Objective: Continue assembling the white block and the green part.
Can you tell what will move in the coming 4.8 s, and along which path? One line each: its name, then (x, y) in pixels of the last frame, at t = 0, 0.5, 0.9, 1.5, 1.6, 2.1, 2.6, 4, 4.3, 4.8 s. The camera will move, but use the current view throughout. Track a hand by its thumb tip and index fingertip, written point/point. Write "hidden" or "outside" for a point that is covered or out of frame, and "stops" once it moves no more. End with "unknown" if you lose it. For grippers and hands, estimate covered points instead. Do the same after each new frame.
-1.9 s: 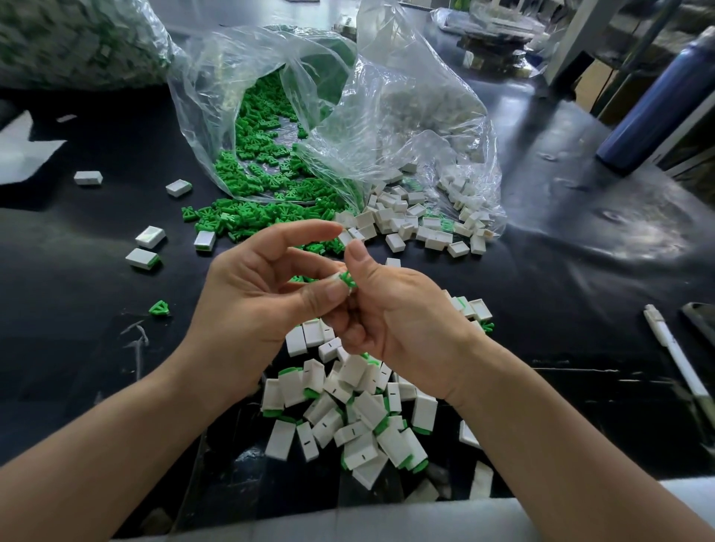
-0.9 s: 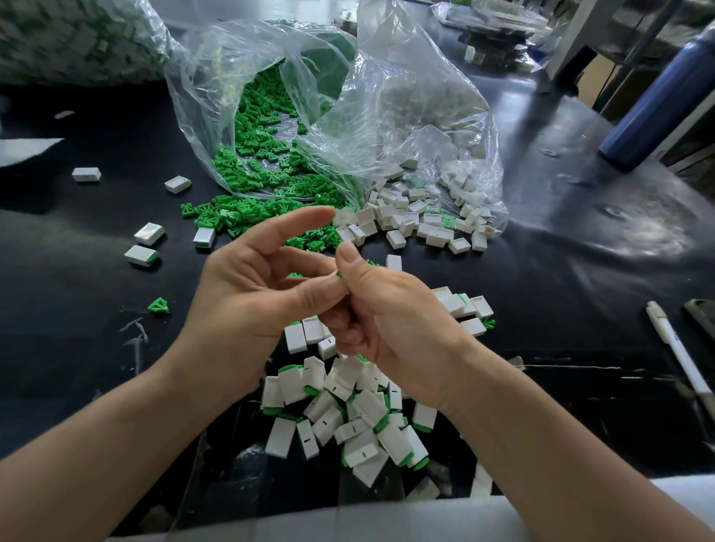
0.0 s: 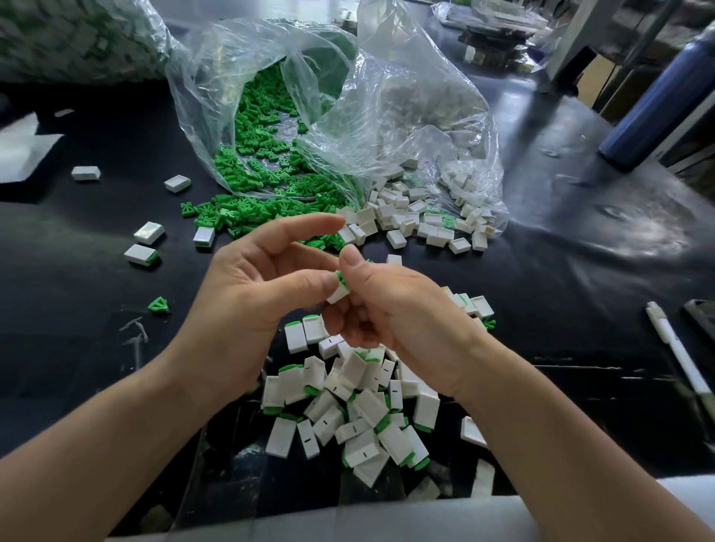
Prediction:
white block: (394, 260) (394, 260) (394, 260) (394, 260) (394, 260) (394, 260) (387, 255) (331, 270) (325, 270) (336, 276)
green plastic clip: (373, 265) (373, 265) (373, 265) (373, 265) (373, 265) (373, 265) (373, 265) hidden (360, 262) (346, 268)
left hand: (335, 282)/(350, 223) (334, 290)/(348, 232) (331, 289)/(341, 226) (352, 277)/(339, 217) (347, 276)/(336, 218) (341, 277)/(345, 246) (330, 270)/(331, 241) (340, 280)/(340, 260) (337, 274)/(339, 258) (345, 281)/(344, 257)
right hand: (333, 246)/(325, 312) (321, 262)/(300, 293) (322, 260)/(295, 278) (359, 219)/(328, 299) (367, 218)/(347, 284) (413, 221)/(403, 221) (383, 247)/(379, 238) (371, 268)/(365, 265) (356, 255)/(356, 239) (343, 262)/(341, 251)

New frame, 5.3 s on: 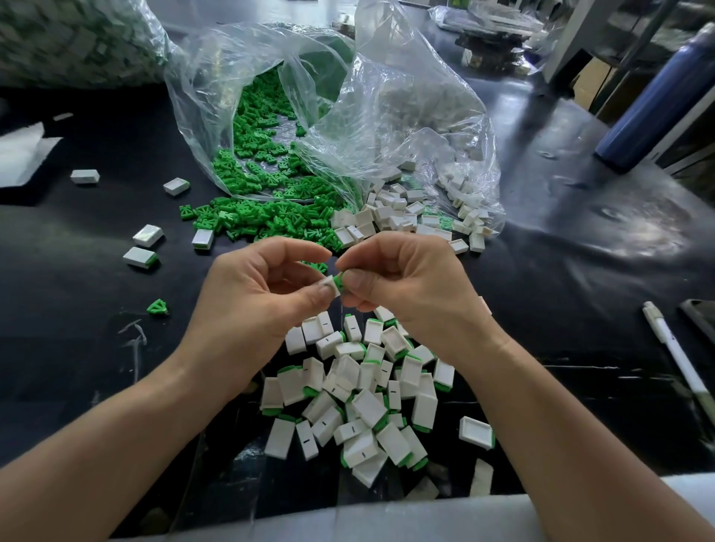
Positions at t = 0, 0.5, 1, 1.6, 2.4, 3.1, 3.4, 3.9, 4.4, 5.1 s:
white block: (328, 286) (331, 286) (328, 280) (325, 300) (336, 272) (333, 272) (332, 272) (330, 273) (330, 284) hidden
green plastic clip: (338, 280) (342, 284) (338, 277) (333, 296) (351, 266) (345, 267) (342, 267) (337, 268) (332, 273) hidden
left hand: (343, 288)/(339, 255) (347, 297)/(345, 259) (340, 284)/(339, 248) (339, 312)/(341, 255) (342, 287)/(354, 236) (351, 291)/(355, 230) (349, 289)/(355, 225) (348, 283)/(333, 202) (328, 277)/(337, 224) (347, 299)/(340, 230)
right hand: (335, 279)/(332, 270) (336, 277)/(332, 287) (339, 263)/(347, 289) (329, 284)/(347, 302) (354, 229)/(311, 310) (334, 247)/(281, 304) (332, 247)/(282, 290) (338, 235)/(306, 314) (324, 258)/(327, 301) (322, 255)/(310, 300)

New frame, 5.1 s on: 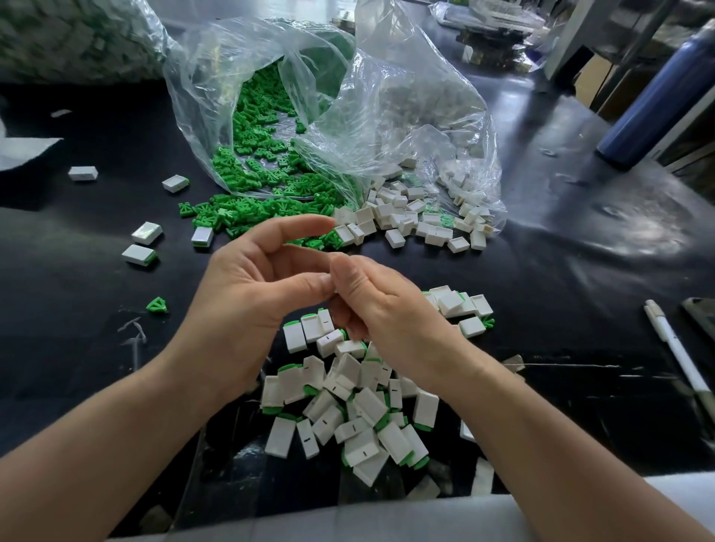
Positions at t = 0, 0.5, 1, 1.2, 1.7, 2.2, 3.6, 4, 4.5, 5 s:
white block: (394, 239) (394, 239) (394, 239) (394, 239) (394, 239) (394, 239) (394, 239) (394, 239) (398, 256) (313, 270)
left hand: (348, 297)/(341, 227) (334, 284)/(334, 230) (335, 284)/(332, 232) (334, 286)/(331, 232) (331, 284)/(327, 236) (332, 288)/(329, 238) (343, 289)/(335, 240) (340, 282)/(345, 265) (319, 267)/(328, 251) (316, 261)/(312, 239)
right hand: (323, 253)/(311, 298) (319, 250)/(309, 290) (320, 254)/(308, 286) (319, 250)/(307, 281) (316, 251)/(312, 289) (320, 249)/(314, 293) (373, 228)/(374, 246) (411, 230)/(407, 214) (395, 252)/(391, 237) (317, 269)/(320, 250)

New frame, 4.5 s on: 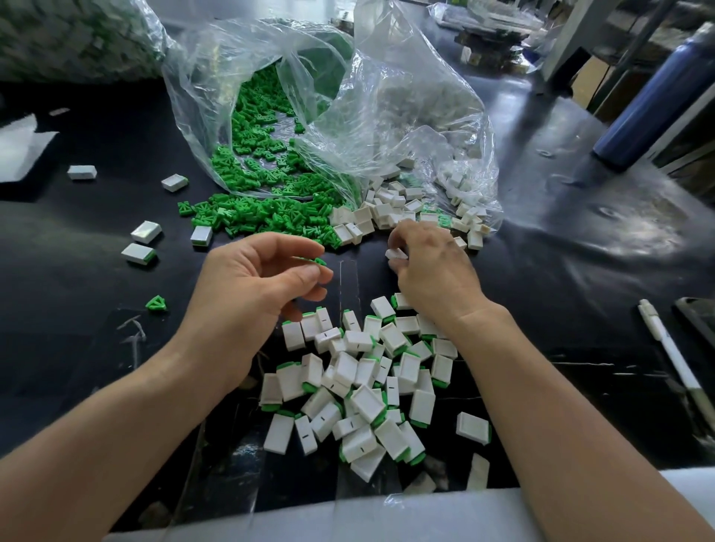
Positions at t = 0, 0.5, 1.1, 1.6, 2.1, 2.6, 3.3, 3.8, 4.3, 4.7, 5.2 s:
white block: (395, 256) (311, 269) (303, 268) (311, 264) (313, 268) (322, 269) (324, 272) (318, 267) (325, 302) (328, 297) (332, 270)
green plastic clip: (320, 263) (319, 266) (319, 269) (350, 255) (342, 260) (334, 261) (336, 268) (330, 261) (336, 297) (340, 284) (346, 266)
left hand: (317, 266)/(326, 251) (315, 260)/(310, 239) (299, 262)/(306, 244) (312, 270)/(315, 242) (327, 280)/(326, 253) (337, 282)/(331, 254) (338, 280)/(332, 258) (335, 280)/(327, 247) (338, 315)/(344, 254) (344, 320)/(347, 248) (345, 290)/(346, 227)
right hand: (393, 252)/(389, 237) (315, 268)/(319, 250) (332, 278)/(313, 259) (345, 256)/(338, 241) (343, 252)/(330, 243) (335, 260)/(323, 247) (333, 257)/(339, 287) (331, 250)/(340, 286) (333, 288)/(363, 303) (328, 290)/(351, 307) (351, 234)/(318, 313)

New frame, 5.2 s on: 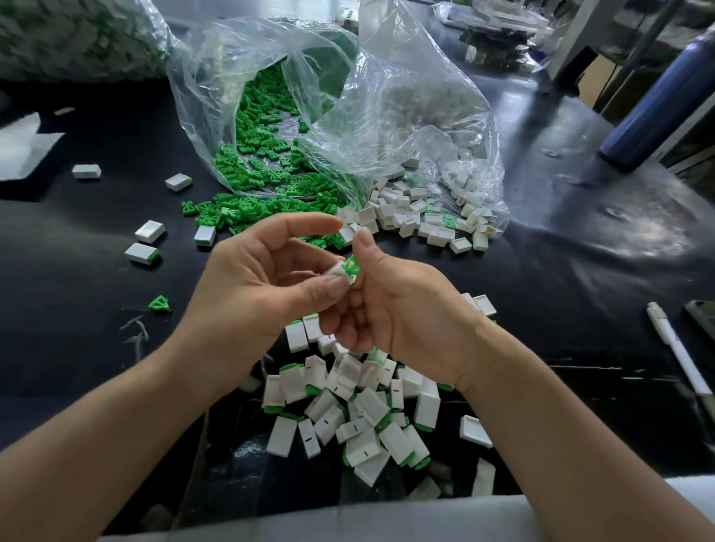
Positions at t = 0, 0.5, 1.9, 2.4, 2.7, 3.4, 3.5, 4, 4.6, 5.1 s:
white block: (338, 274) (337, 276) (338, 293) (339, 291) (339, 289) (340, 286) (341, 282) hidden hidden hidden
white block: (356, 228) (356, 228) (356, 228) (356, 228) (356, 228) (356, 228) (356, 228) (356, 228) (373, 257) (328, 261)
left hand: (350, 292)/(350, 228) (348, 294)/(350, 229) (339, 288)/(351, 230) (335, 290)/(345, 231) (334, 291)/(341, 226) (358, 291)/(342, 223) (343, 276)/(336, 220) (370, 301)/(369, 264) (302, 252)/(305, 230) (340, 279)/(328, 233)
right hand: (356, 235)/(322, 314) (338, 239)/(326, 305) (327, 252)/(330, 311) (318, 253)/(301, 286) (318, 250)/(304, 288) (344, 228)/(317, 314) (365, 218)/(333, 312) (376, 239)/(374, 247) (369, 258)/(360, 218) (330, 247)/(331, 249)

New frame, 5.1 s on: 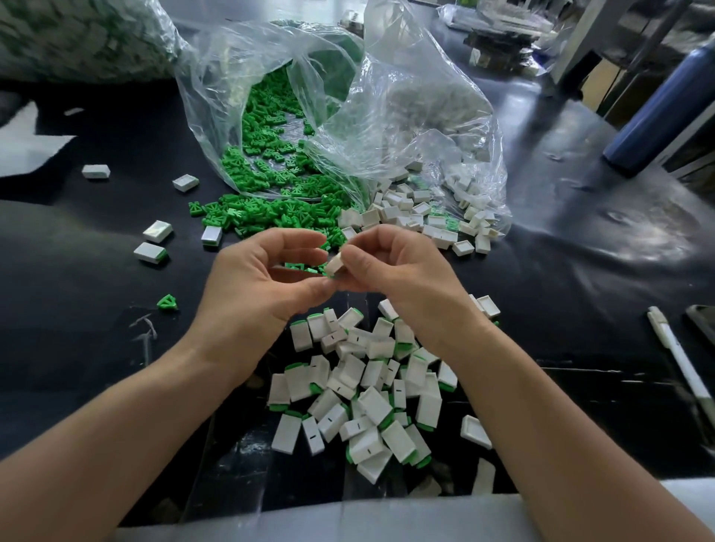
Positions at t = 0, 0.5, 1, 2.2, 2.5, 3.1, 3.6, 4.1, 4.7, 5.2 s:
white block: (335, 264) (303, 248) (316, 258) (339, 276) (337, 278) (339, 292) (339, 281) (345, 277) (341, 274) (345, 282)
green plastic clip: (326, 271) (326, 270) (363, 284) (344, 269) (344, 272) (343, 287) (351, 276) (359, 270) (349, 272) (345, 272)
left hand: (345, 281)/(333, 235) (307, 253)/(305, 226) (321, 263)/(320, 242) (349, 281)/(346, 258) (349, 284)/(345, 257) (346, 298)/(347, 253) (347, 290)/(349, 242) (348, 285)/(356, 239) (352, 281)/(353, 230) (342, 280)/(356, 235)
right hand: (335, 249)/(336, 251) (334, 274)/(312, 240) (343, 287)/(338, 261) (341, 265)/(345, 286) (343, 259)/(354, 291) (340, 276)/(362, 303) (345, 250)/(360, 297) (363, 236)/(326, 313) (339, 240)/(321, 303) (347, 248)/(335, 302)

